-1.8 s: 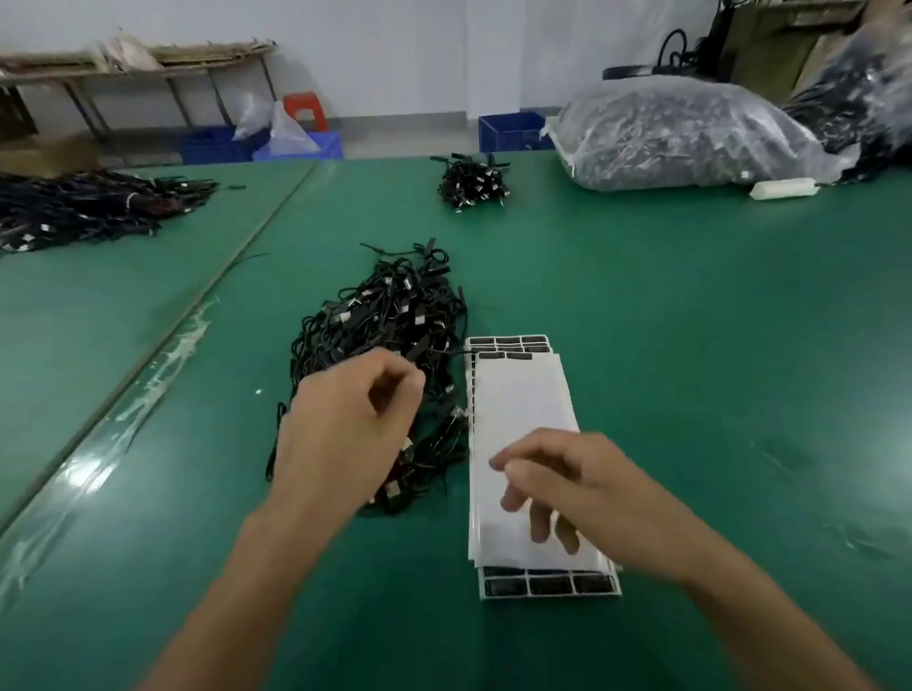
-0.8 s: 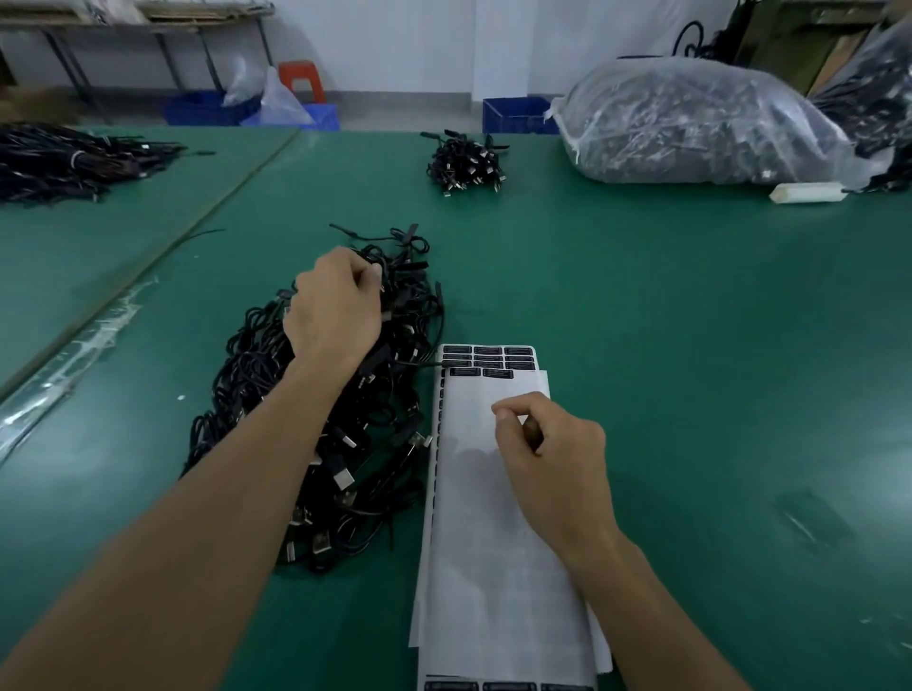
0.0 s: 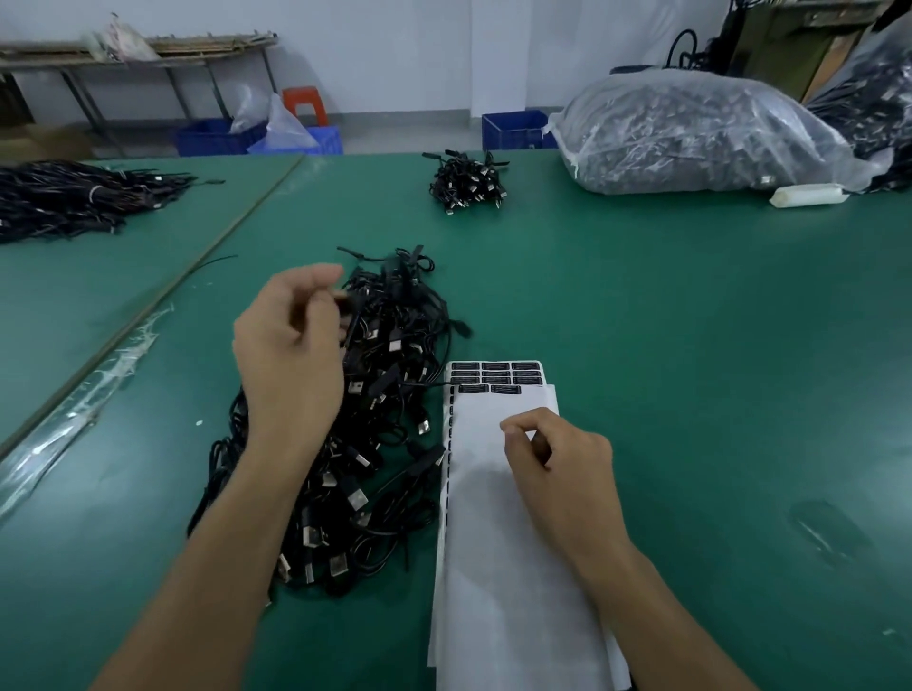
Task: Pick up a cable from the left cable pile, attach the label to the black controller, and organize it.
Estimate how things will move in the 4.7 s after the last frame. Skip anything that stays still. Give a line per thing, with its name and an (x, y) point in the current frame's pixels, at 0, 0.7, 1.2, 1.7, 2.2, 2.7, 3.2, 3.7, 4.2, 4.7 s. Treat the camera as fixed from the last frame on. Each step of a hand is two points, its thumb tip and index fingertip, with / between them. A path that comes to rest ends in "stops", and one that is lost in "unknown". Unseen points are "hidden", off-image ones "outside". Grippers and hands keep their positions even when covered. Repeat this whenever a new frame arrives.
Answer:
black USB cable with controller: (399, 306) (420, 439) (403, 449) (449, 476) (469, 390) (478, 402) (486, 415) (482, 426) (480, 425) (446, 413)
white label backing sheet: (520, 539) (520, 539) (520, 539) (524, 554) (547, 562) (538, 588) (544, 600) (512, 620) (511, 626) (537, 622)
small black label: (506, 389) (506, 389) (506, 389) (506, 389) (521, 395) (494, 430) (502, 446) (509, 462) (509, 455) (509, 448)
small black label: (473, 388) (473, 388) (473, 388) (473, 388) (493, 401) hidden hidden hidden hidden hidden
left hand: (316, 295)/(340, 270) (314, 394)/(350, 379) (304, 401)/(321, 381) (516, 467)/(508, 447) (471, 391)/(469, 401) (472, 404)/(480, 420) (488, 419)/(491, 439) (530, 468)/(488, 451) (518, 462)/(477, 454) (486, 440)/(452, 441)
right hand: (513, 432)/(501, 440) (535, 459)/(514, 403) (488, 528)/(483, 482) (501, 478)/(501, 470) (515, 482)/(554, 409) (509, 547)/(516, 473) (519, 449)/(534, 460) (532, 461)/(536, 445) (524, 458)/(532, 440) (545, 457)/(552, 436)

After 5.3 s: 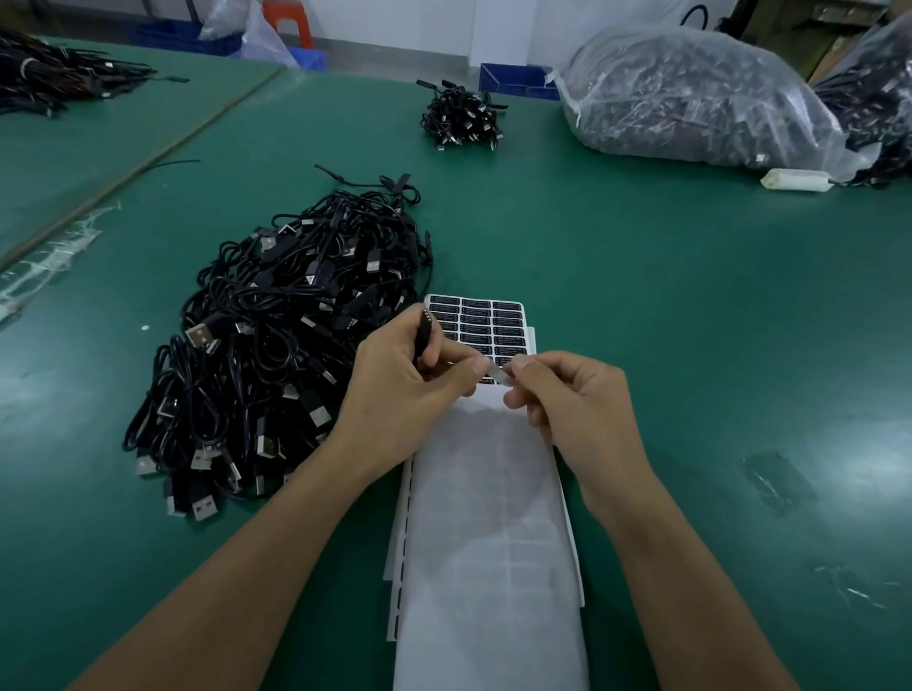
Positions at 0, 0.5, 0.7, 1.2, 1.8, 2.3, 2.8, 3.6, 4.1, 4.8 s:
black USB cable with controller: (423, 336) (441, 345) (457, 339) (480, 342) (485, 351) (478, 359) (471, 361) (472, 363) (470, 372) (484, 365)
small black label: (500, 373) (518, 372) (516, 354) (514, 349) (514, 348) (503, 354) (496, 347) (501, 346) (504, 361) (503, 357)
left hand: (469, 361)/(421, 360) (477, 372)/(450, 377) (453, 349)/(460, 369) (472, 343)/(495, 320) (479, 359)/(494, 332) (473, 369)/(501, 349) (498, 365)/(499, 349) (484, 360)/(493, 357) (493, 366)/(502, 377) (484, 364)/(495, 375)
right hand: (516, 359)/(502, 374) (517, 364)/(538, 346) (520, 357)/(537, 333) (520, 353)/(546, 325) (523, 353)/(534, 328) (511, 365)/(522, 350) (493, 363)/(505, 354) (502, 362)/(511, 353) (513, 353)/(512, 359) (514, 360)/(505, 358)

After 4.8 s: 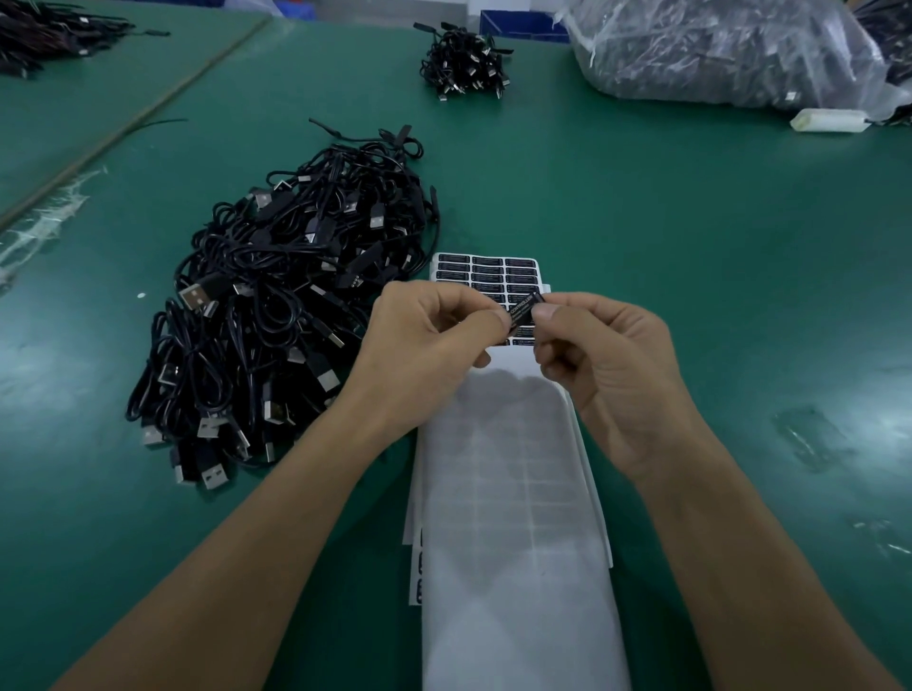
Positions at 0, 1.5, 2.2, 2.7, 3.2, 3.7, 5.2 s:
left hand: (502, 319)/(514, 330) (507, 350)/(509, 305) (508, 351)/(512, 308) (509, 352)/(518, 312) stops

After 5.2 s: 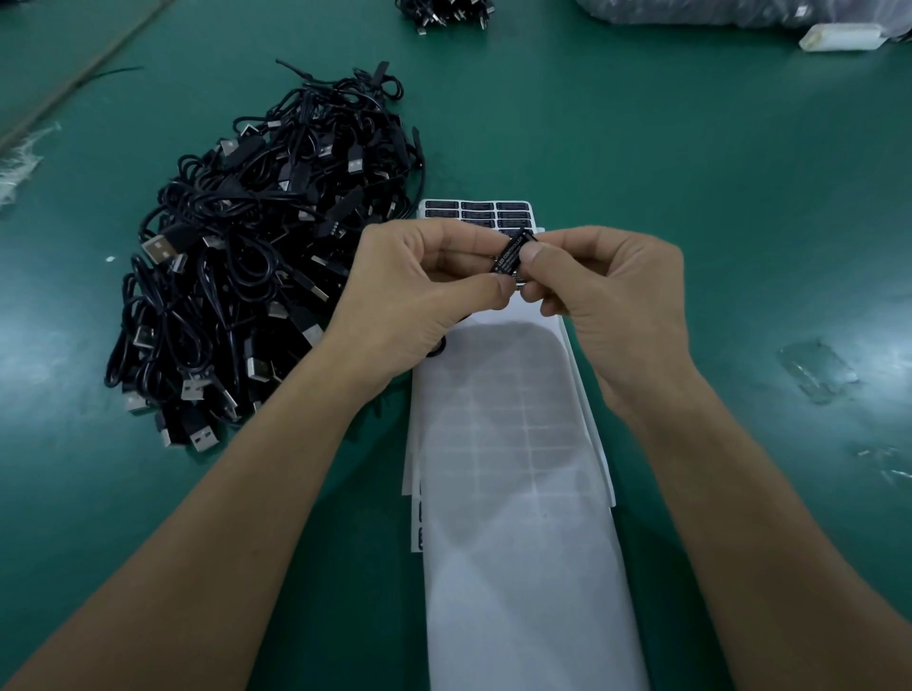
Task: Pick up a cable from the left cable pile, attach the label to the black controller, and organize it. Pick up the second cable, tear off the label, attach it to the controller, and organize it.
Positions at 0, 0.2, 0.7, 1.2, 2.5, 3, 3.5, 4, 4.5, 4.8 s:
black USB cable with controller: (493, 274) (492, 273) (499, 265) (500, 257) (459, 260) (645, 261) (579, 267) (701, 262) stops
white label backing sheet: (519, 480) (519, 480) (519, 480) (519, 480) (515, 507) (666, 395) (601, 447) (561, 398) (550, 396) (550, 396)
left hand: (503, 294)/(511, 254) (502, 292)/(509, 255) (498, 281)/(513, 258) (494, 271)/(504, 251) (350, 108)/(364, 128) (426, 184)/(435, 197) (603, 403)/(560, 303) (561, 350)/(498, 347) (420, 266)/(432, 255) (386, 266)/(384, 248)
right hand: (526, 251)/(521, 254) (529, 251)/(524, 254) (523, 249)/(522, 247) (509, 244)/(573, 213) (462, 271)/(455, 282) (679, 230)/(670, 211) (564, 247)/(557, 233) (726, 233)/(737, 201) (628, 264)/(619, 250) (619, 256)/(614, 232)

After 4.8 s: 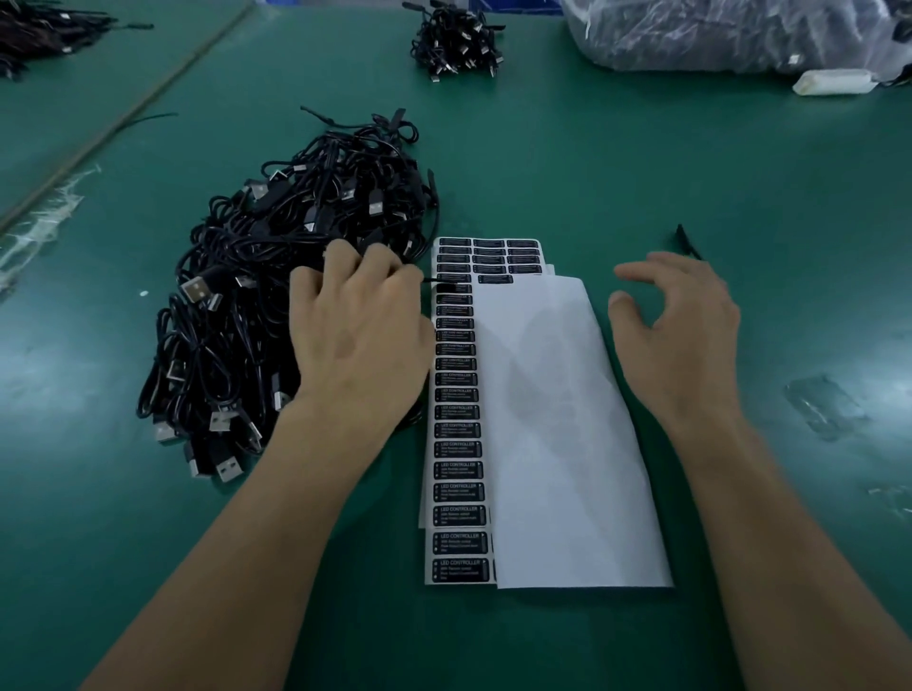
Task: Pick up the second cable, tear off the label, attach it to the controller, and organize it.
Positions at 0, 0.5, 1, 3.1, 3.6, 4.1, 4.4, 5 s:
black USB cable with controller: hidden hidden hidden hidden (343, 265) (499, 320) (508, 314) (448, 259)
white label backing sheet: (561, 427) (567, 440) (561, 440) (555, 452) (562, 452) stops
left hand: (403, 301)/(401, 284) (442, 319)/(417, 303) (415, 297)/(401, 315) unknown
right hand: (626, 293)/(620, 269) (536, 334)/(534, 325) (531, 335)/(528, 324) (489, 354)/(500, 315) (485, 342)/(475, 367) (505, 324)/(516, 305) (523, 299)/(538, 289) (523, 348)/(548, 293)

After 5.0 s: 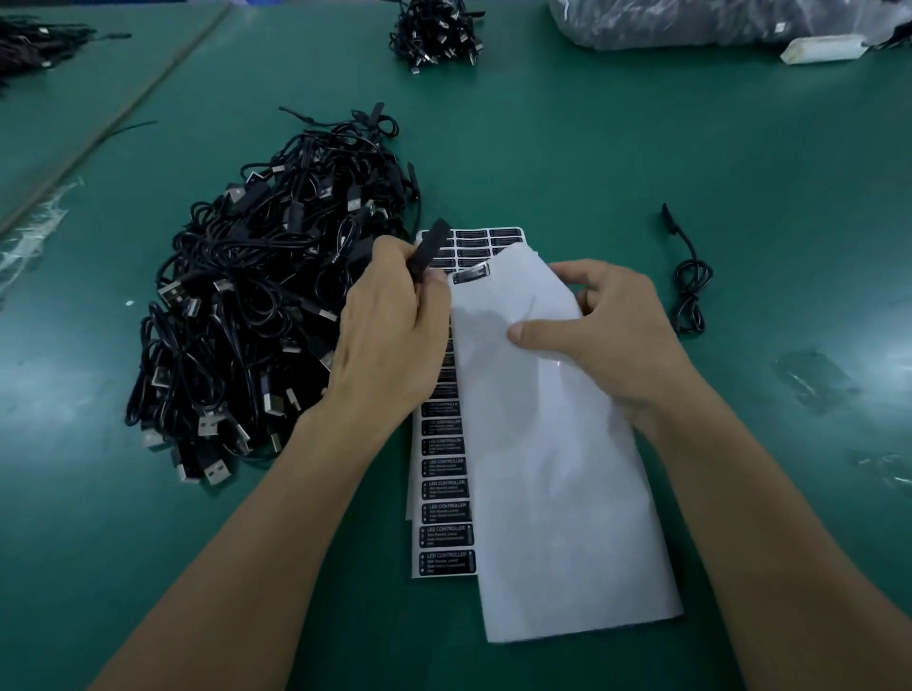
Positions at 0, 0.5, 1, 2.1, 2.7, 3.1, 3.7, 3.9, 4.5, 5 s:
black USB cable with controller: (426, 252) (415, 245) (458, 274) (370, 233) (414, 251) (416, 249) (426, 248) (427, 251) (446, 258) (488, 287)
white label backing sheet: (553, 439) (528, 479) (508, 495) (515, 508) (525, 510) stops
small black label: (470, 274) (477, 293) (487, 304) (461, 273) (487, 311) (505, 281) (497, 284) (497, 287) (519, 272) (551, 204)
left hand: (435, 265)/(427, 280) (455, 290)/(413, 292) (490, 310)/(449, 305) (420, 273)/(375, 274) (450, 298)/(403, 296) (459, 288)/(410, 292) (478, 293)/(426, 286) (477, 297)/(424, 290) (495, 281)/(447, 304) (486, 292)/(479, 320)
right hand: (506, 337)/(530, 280) (506, 312)/(505, 311) (513, 313)/(516, 289) (515, 333)/(514, 292) (483, 318)/(495, 303) (511, 281)/(508, 289) (504, 282)/(506, 285) (507, 277)/(505, 280) (528, 274)/(527, 286) (503, 285)/(550, 208)

